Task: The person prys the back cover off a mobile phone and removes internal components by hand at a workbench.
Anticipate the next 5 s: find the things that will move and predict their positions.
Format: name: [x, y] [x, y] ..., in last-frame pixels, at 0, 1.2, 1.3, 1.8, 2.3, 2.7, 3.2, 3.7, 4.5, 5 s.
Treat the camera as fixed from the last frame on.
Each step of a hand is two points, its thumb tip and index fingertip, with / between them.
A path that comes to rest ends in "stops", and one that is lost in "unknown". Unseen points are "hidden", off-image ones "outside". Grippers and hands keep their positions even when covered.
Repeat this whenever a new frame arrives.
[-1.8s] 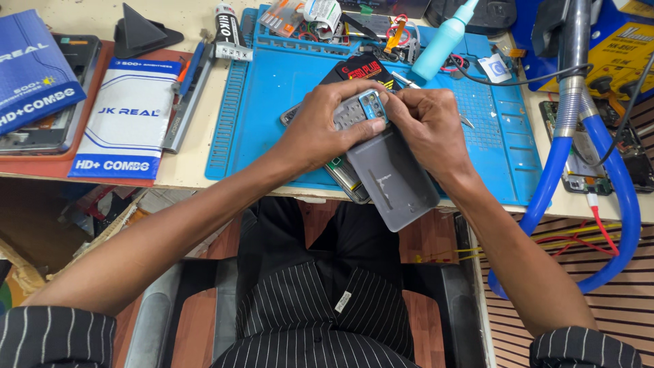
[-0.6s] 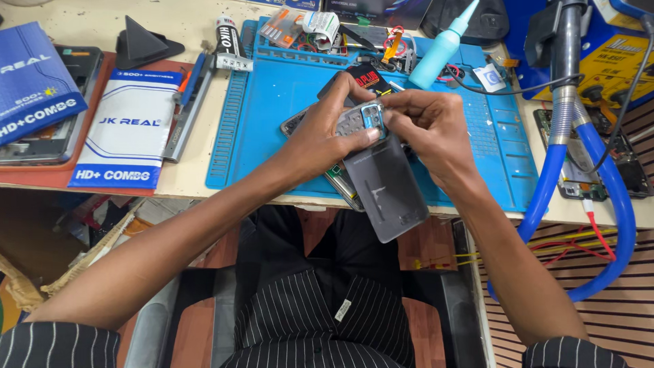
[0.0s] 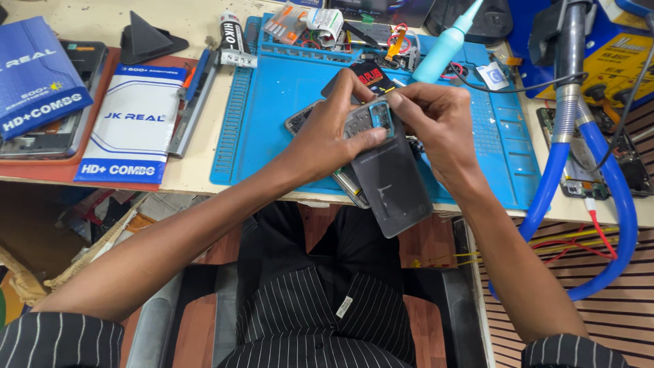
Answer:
grey phone back cover: [387, 169] [386, 174] [385, 174] [380, 171] [381, 173] [389, 175] [381, 177] [385, 174] [352, 162] [340, 163]
small rectangular camera lens frame: [381, 119] [383, 120] [382, 119] [381, 116] [383, 120] [388, 118] [382, 122] [381, 117] [373, 116] [368, 125]
left hand: [382, 134]/[363, 100] [384, 133]/[370, 108] [384, 133]/[370, 108] [384, 130]/[369, 106] [384, 135]/[375, 110] [390, 133]/[377, 111] [384, 134]/[375, 111] [386, 130]/[372, 106] [373, 127]/[379, 102] [365, 125]/[376, 104]
right hand: [393, 97]/[385, 100] [392, 103]/[387, 106] [393, 102]/[386, 104] [393, 92]/[386, 106] [394, 100]/[388, 105] [393, 91]/[389, 102] [392, 104]/[385, 108] [389, 92]/[388, 115] [388, 108]/[387, 97] [382, 120]/[384, 113]

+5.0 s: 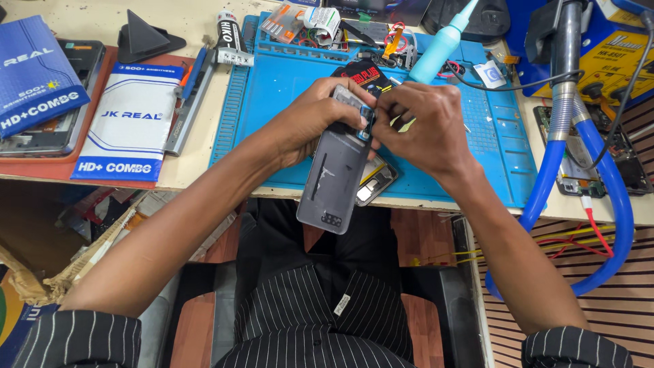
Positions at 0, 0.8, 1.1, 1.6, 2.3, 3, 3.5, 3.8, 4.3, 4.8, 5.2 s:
grey phone back cover: [337, 160] [328, 158] [328, 159] [336, 155] [304, 128] [342, 153] [360, 168] [378, 147] [368, 153] [369, 149] [363, 156]
small rectangular camera lens frame: [365, 122] [361, 125] [361, 124] [365, 114] [377, 101] hidden hidden hidden hidden hidden hidden
left hand: [362, 122]/[373, 101] [360, 123]/[372, 106] [355, 126]/[369, 99] [363, 96]/[363, 96] [332, 77]/[326, 62] [364, 93]/[367, 89] [376, 93]/[373, 93] [367, 113]/[373, 91] [365, 113]/[368, 87] [356, 118]/[368, 91] [369, 110]/[363, 112]
right hand: [379, 117]/[381, 110] [381, 113]/[383, 109] [397, 99]/[397, 106] [357, 132]/[367, 90] [373, 123]/[376, 87] [404, 80]/[375, 84] [393, 114]/[388, 107] [409, 93]/[406, 90] [377, 119]/[379, 114] [385, 114]/[387, 107] [382, 124]/[384, 115]

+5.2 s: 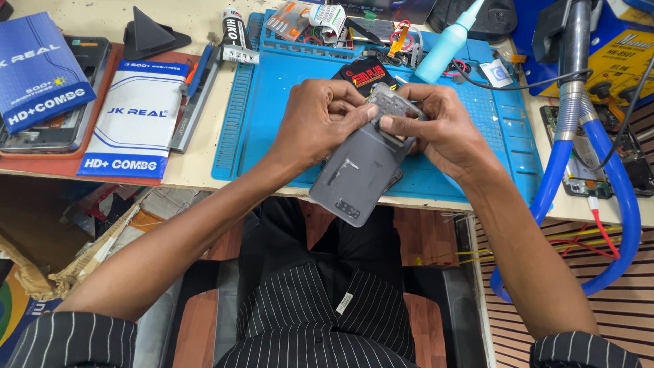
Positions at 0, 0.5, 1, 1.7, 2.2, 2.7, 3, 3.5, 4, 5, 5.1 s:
grey phone back cover: [367, 155] [369, 158] [370, 158] [382, 146] [387, 148] [380, 155] [379, 156] [381, 160] [373, 163] [383, 167] [384, 171]
small black adhesive pad: hidden hidden hidden [377, 97] [376, 102] [375, 106] [376, 103] [374, 107] [376, 103] [427, 75] hidden
left hand: [374, 109]/[367, 111] [373, 111]/[366, 116] [375, 117]/[364, 119] [369, 102]/[375, 106] [376, 119]/[385, 108] [367, 109]/[382, 88] [373, 106]/[381, 90] [375, 118]/[383, 91] [370, 98]/[367, 97] [380, 144]/[383, 99] [382, 155]/[389, 85]
right hand: [387, 123]/[388, 115] [386, 124]/[387, 115] [386, 123]/[385, 115] [381, 106]/[388, 81] [376, 109]/[382, 104] [380, 108]/[389, 102] [380, 106]/[389, 104] [383, 106]/[390, 106] [383, 102]/[388, 103] [441, 67]/[447, 70] [450, 68]/[444, 60]

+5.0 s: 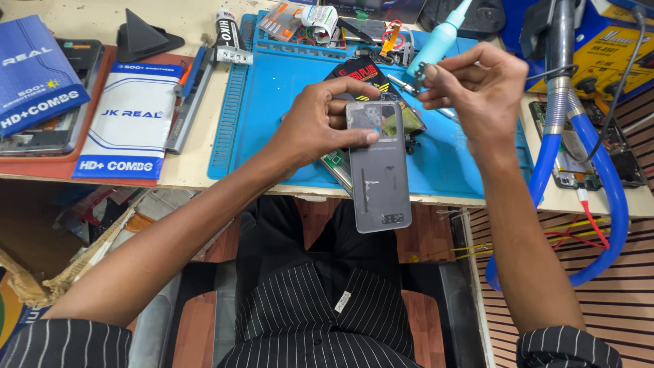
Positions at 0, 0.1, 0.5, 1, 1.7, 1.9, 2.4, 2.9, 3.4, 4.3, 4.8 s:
grey phone back cover: [378, 166] [379, 170] [388, 153] [351, 158] [353, 158] [356, 157] [358, 160] [368, 160] [368, 160] [372, 161] [366, 164]
left hand: [375, 142]/[377, 98] [377, 153]/[383, 84] [377, 137]/[362, 68] [358, 106]/[358, 108] [364, 106]/[355, 118] [368, 101]/[364, 109] [364, 108]/[354, 119] [369, 110]/[364, 114] [366, 113]/[358, 112] [353, 83]/[339, 107] [364, 116]/[358, 121]
right hand: [433, 66]/[440, 68] [443, 66]/[437, 59] [394, 106]/[393, 94] [381, 121]/[383, 104] [381, 125]/[389, 103] [385, 122]/[390, 102] [384, 127]/[391, 102] [391, 118]/[395, 100] [379, 125]/[382, 94] [380, 123]/[385, 97] [376, 129]/[379, 101]

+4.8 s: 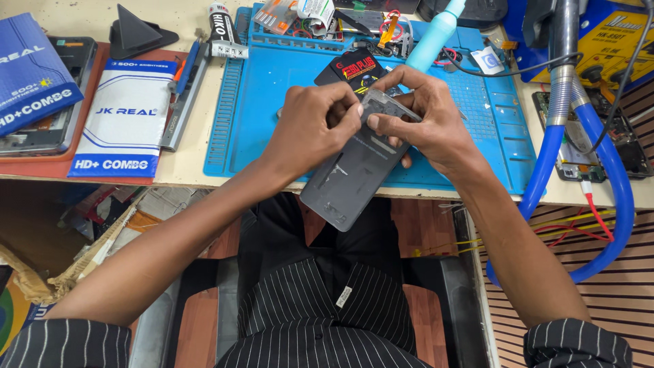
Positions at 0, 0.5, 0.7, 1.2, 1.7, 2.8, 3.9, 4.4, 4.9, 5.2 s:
grey phone back cover: [361, 160] [365, 161] [362, 163] [359, 158] [352, 163] [340, 164] [352, 161] [358, 160] stops
left hand: [358, 111]/[352, 116] [366, 108]/[365, 113] [362, 111]/[354, 116] [355, 84]/[357, 108] [365, 103]/[356, 116] [367, 90]/[360, 104] [364, 93]/[347, 115] [357, 99]/[354, 97] [359, 86]/[354, 102] [350, 102]/[353, 104]
right hand: [370, 124]/[372, 96] [377, 119]/[379, 93] [372, 123]/[376, 96] [372, 116]/[380, 90] [363, 126]/[376, 100] [359, 122]/[370, 104] [369, 121]/[378, 124] [364, 123]/[367, 115] stops

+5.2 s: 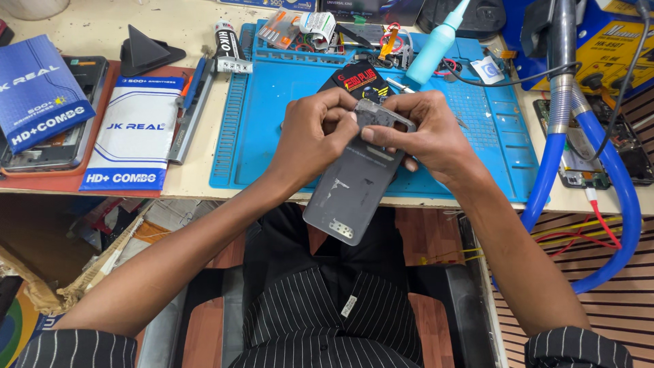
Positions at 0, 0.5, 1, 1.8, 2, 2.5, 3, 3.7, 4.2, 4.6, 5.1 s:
grey phone back cover: [360, 172] [357, 176] [358, 186] [361, 193] [361, 192] [360, 194] [361, 186] [352, 145] [346, 147] [351, 146] [345, 160]
left hand: [352, 115]/[354, 117] [356, 94]/[358, 111] [360, 113]/[351, 124] [362, 119]/[353, 131] [365, 112]/[356, 129] [359, 122]/[352, 130] [366, 111]/[364, 125] [363, 72]/[358, 81] [371, 71]/[366, 91] [360, 78]/[361, 84] [370, 84]/[366, 94]
right hand: [365, 134]/[370, 129] [366, 135]/[373, 133] [362, 148]/[370, 144] [366, 153]/[371, 149] [366, 150]/[375, 151] [364, 152]/[377, 153] [366, 148]/[377, 147] [361, 102]/[370, 105] [359, 104]/[369, 112] [361, 101]/[369, 107] [364, 118]/[369, 125]

